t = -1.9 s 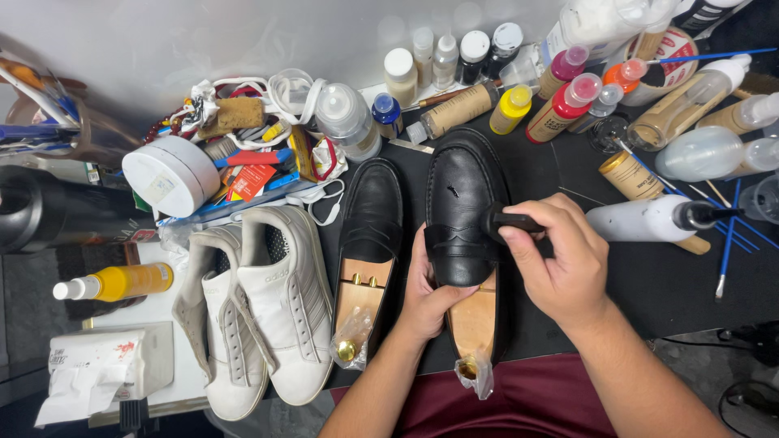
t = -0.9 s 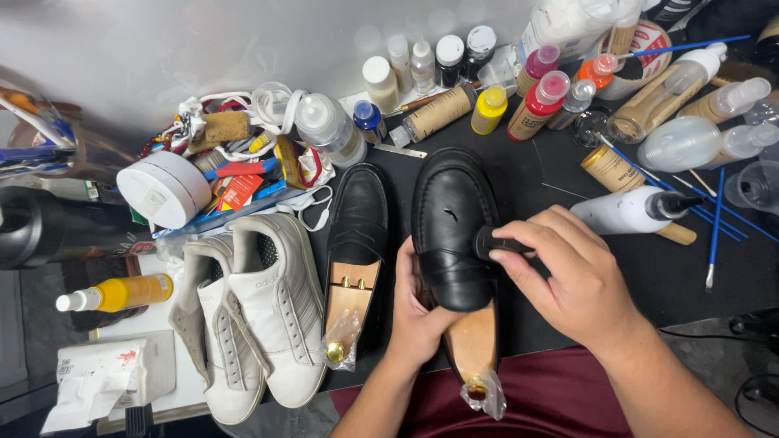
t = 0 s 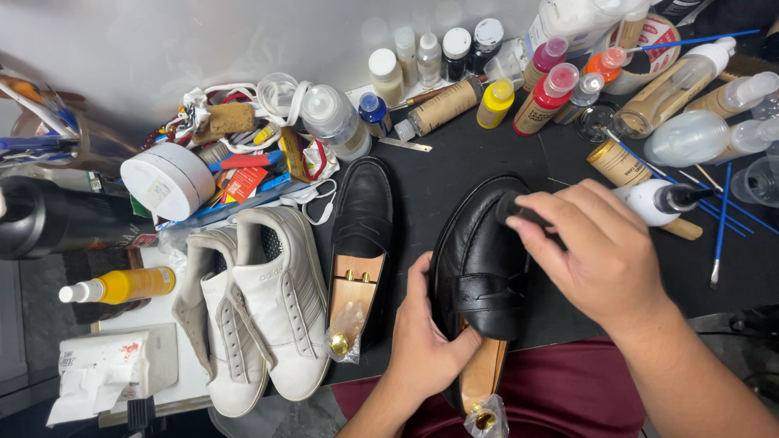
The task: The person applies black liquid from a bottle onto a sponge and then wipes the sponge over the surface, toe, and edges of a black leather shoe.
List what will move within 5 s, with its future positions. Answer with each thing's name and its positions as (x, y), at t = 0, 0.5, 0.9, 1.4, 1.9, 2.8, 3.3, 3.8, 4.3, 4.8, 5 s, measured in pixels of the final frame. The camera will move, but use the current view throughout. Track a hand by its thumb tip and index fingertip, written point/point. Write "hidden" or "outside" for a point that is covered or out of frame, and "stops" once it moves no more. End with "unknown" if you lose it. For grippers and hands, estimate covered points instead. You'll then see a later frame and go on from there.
black leather loafer with shoe tree: (481, 290) (482, 282) (477, 262) (469, 251) (465, 251) (465, 253) (459, 258) (471, 271) (478, 275) (474, 270) (475, 265)
black sponge applicator: (512, 211) (503, 255) (484, 289) (475, 279) (478, 253) (495, 250) (496, 253) (520, 253) (510, 281) (508, 279) (478, 282)
left hand: (491, 322)/(444, 253) (487, 316)/(440, 251) (480, 315)/(429, 243) (476, 303)/(433, 236) (477, 303)/(427, 238) (474, 296)/(417, 227) (461, 285)/(410, 221) (471, 291)/(429, 232) (477, 312)/(433, 239) (475, 298)/(419, 233) (479, 297)/(421, 234)
right hand: (512, 227)/(524, 205) (506, 266)/(515, 242) (489, 307)/(494, 278) (478, 295)/(482, 272) (481, 277)/(483, 252) (506, 259)/(498, 239) (498, 259)/(502, 245) (520, 255)/(521, 243) (514, 287)/(525, 269) (516, 287)/(520, 268) (488, 293)/(488, 273)

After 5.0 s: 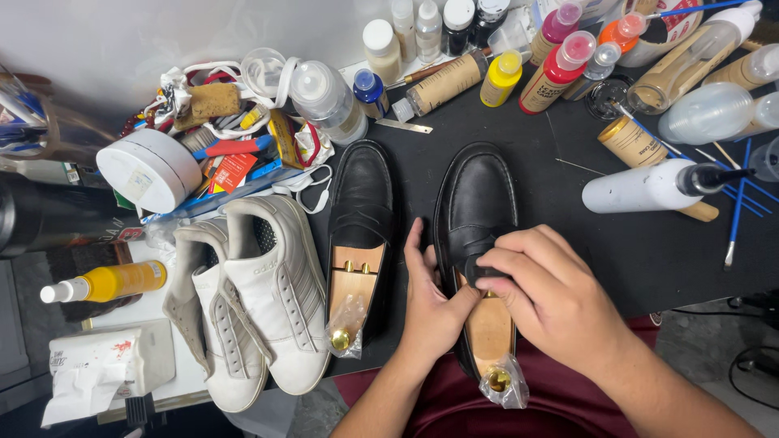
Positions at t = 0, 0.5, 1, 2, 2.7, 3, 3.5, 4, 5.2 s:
black leather loafer with shoe tree: (475, 249) (476, 244) (480, 258) (481, 250) (476, 249) (473, 255) (468, 264) (467, 261) (468, 267)
black sponge applicator: (480, 270) (469, 265) (549, 260) (550, 264) (548, 264) (544, 261) (447, 242) (503, 247) (425, 258)
left hand: (480, 283)/(417, 219) (484, 282)/(423, 219) (490, 282)/(399, 209) (473, 274)/(474, 225) (471, 283)/(478, 246) (462, 293)/(448, 254) (426, 311)/(403, 246) (416, 312)/(403, 245) (411, 310)/(400, 239)
right hand: (490, 281)/(489, 260) (473, 276)/(476, 253) (550, 263)/(545, 253) (556, 264)/(551, 254) (557, 265)/(550, 255) (551, 261)/(546, 250) (445, 257)/(447, 236) (503, 256)/(506, 235) (434, 269)/(442, 249)

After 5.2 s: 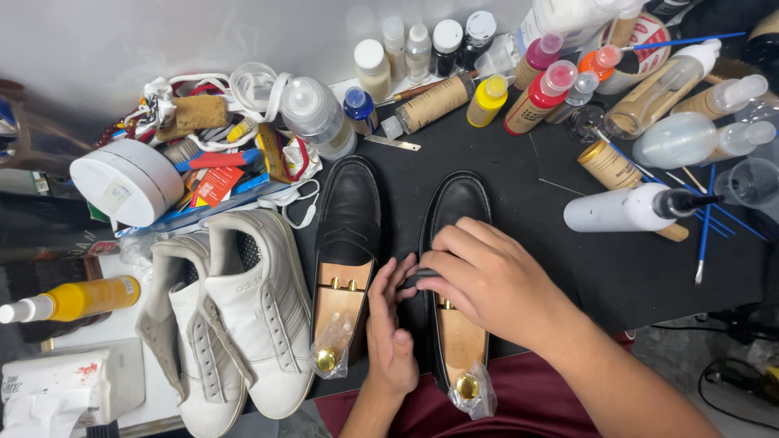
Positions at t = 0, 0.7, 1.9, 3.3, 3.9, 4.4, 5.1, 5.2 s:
black leather loafer with shoe tree: (458, 286) (479, 284) (474, 271) (460, 238) (464, 221) stops
black sponge applicator: (416, 277) (547, 297) (536, 265) (571, 267) (574, 276) (533, 298) (487, 274) (488, 269)
white squeeze bottle with black nozzle: (627, 209) (627, 209) (627, 209) (627, 209) (627, 209) (627, 209) (635, 193) (630, 188)
left hand: (402, 330)/(390, 257) (398, 290)/(418, 243) (415, 240)/(424, 202) (377, 230)/(422, 219) (397, 237)/(399, 223) (541, 331)/(507, 280) (485, 289)/(452, 245) (482, 287)/(448, 240)
right hand: (424, 289)/(433, 269) (572, 282)/(544, 277) (565, 247)/(531, 242) (597, 270)/(585, 258) (595, 278)/(585, 266) (537, 299)/(544, 284) (601, 219)/(680, 178) (600, 208)/(651, 167)

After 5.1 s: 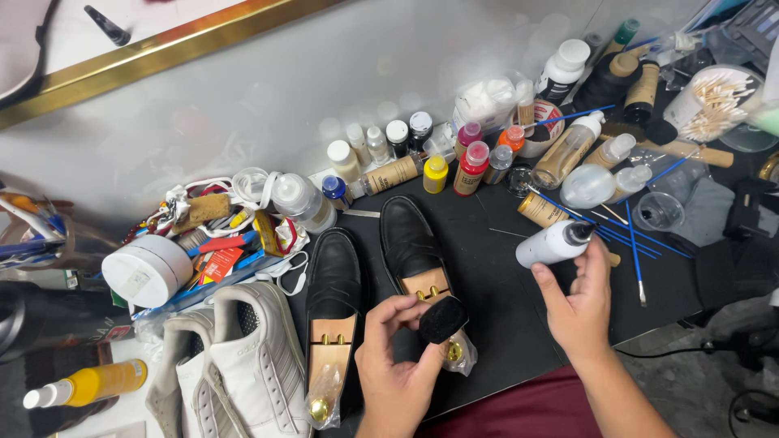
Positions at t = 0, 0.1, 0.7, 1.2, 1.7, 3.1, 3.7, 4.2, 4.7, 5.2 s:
black leather loafer with shoe tree: (417, 270) (417, 270) (417, 270) (417, 270) (417, 270) (417, 270) (417, 270) (417, 270) (426, 272) (441, 284)
black sponge applicator: (443, 319) (441, 313) (427, 306) (423, 305) (423, 304) (416, 310) (457, 304) (507, 289) (515, 281) (538, 293)
white squeeze bottle with black nozzle: (554, 243) (551, 240) (538, 257) (524, 258) (523, 259) (517, 190) stops
left hand: (444, 332)/(411, 297) (441, 330)/(406, 293) (428, 322)/(393, 289) (423, 320)/(386, 290) (420, 319)/(384, 289) (410, 323)/(376, 299) (440, 321)/(404, 284) (471, 393)/(463, 327) (471, 358)/(467, 336) (438, 264)/(437, 244)
right hand: (538, 268)/(584, 228) (536, 259)/(564, 223) (545, 268)/(516, 261) (524, 284)/(497, 273) (526, 279)/(497, 275) (501, 208)/(540, 177) (469, 324)/(466, 281) (505, 300)/(505, 286) (512, 293)/(510, 280) (534, 300)/(548, 280)

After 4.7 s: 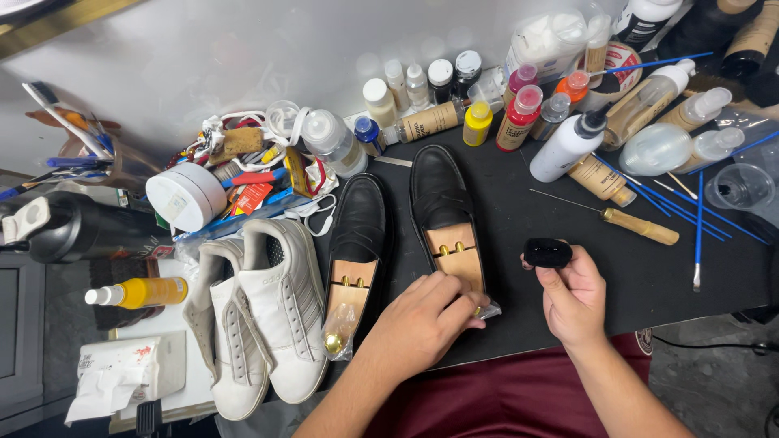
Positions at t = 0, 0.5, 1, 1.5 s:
black leather loafer with shoe tree: (449, 231) (464, 245) (495, 230) (494, 221)
black sponge applicator: (548, 253) (572, 271) (530, 234) (535, 216)
left hand: (483, 326)/(483, 303) (462, 225)/(464, 203) (505, 187)/(504, 171) (502, 175)/(505, 162)
right hand: (541, 266)/(543, 252) (566, 278)/(586, 259) (562, 243)/(567, 222) (571, 224)/(575, 202)

